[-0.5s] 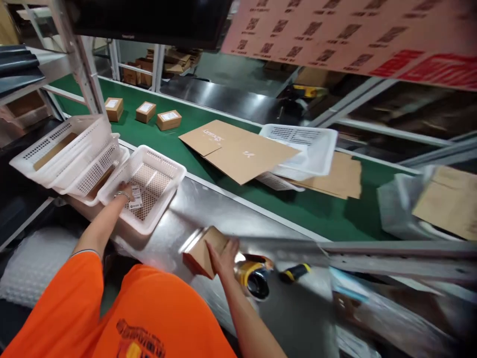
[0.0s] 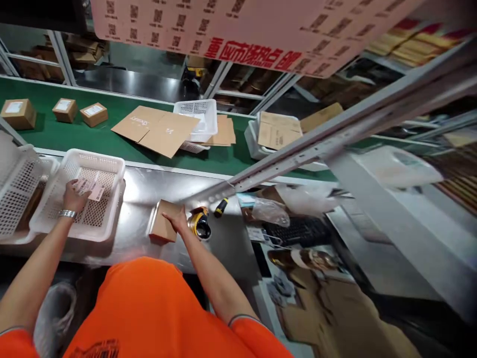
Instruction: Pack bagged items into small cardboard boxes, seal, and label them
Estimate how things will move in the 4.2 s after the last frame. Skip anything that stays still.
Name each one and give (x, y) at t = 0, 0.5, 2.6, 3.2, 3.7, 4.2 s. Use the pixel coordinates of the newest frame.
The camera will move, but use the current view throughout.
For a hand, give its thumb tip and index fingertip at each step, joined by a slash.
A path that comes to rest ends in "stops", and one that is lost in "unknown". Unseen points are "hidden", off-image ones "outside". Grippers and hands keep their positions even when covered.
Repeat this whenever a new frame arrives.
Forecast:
small cardboard box: (167, 222) (168, 218) (168, 218) (168, 218) (168, 218) (174, 215)
white shipping label: (91, 189) (164, 213) (172, 200) (167, 214) hidden hidden
left hand: (90, 192)/(81, 183) (165, 219)/(153, 203) (167, 195)/(167, 199) (169, 215)/(170, 212) unknown

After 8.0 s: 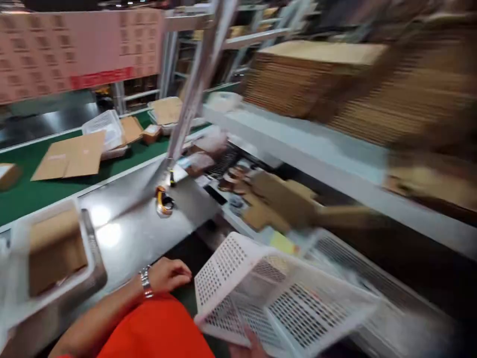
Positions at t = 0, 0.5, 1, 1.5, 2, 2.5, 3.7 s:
empty white plastic basket: (279, 298) (313, 344) outside outside hidden hidden hidden
gray work glove: (237, 202) (237, 202) (237, 202) (237, 202) (237, 202) (243, 193) (170, 227)
left hand: (193, 282)/(191, 280) (245, 308)/(223, 309) (259, 330)/(238, 324) (198, 257)/(203, 268) (209, 232)/(200, 232) (226, 222)/(217, 225) (170, 227)/(169, 233)

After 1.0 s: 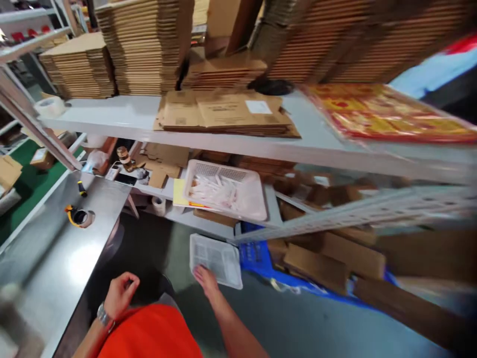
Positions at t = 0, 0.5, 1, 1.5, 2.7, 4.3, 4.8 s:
empty white plastic basket: (216, 261) (154, 275) hidden hidden hidden hidden hidden
gray work glove: (143, 176) (143, 176) (143, 176) (135, 173) (88, 241) (91, 255) (90, 245)
left hand: (140, 278)/(137, 283) (29, 278)/(52, 279) (76, 234)/(82, 236) (96, 214)/(102, 217) (56, 251)/(67, 254) (68, 252)/(75, 254) (80, 250)/(86, 252)
right hand: (194, 257)/(195, 261) (76, 238)/(67, 244) (134, 177)/(136, 180) (126, 174)/(129, 173) (58, 246)/(68, 251) (80, 259)/(78, 259) (59, 244)/(69, 246)

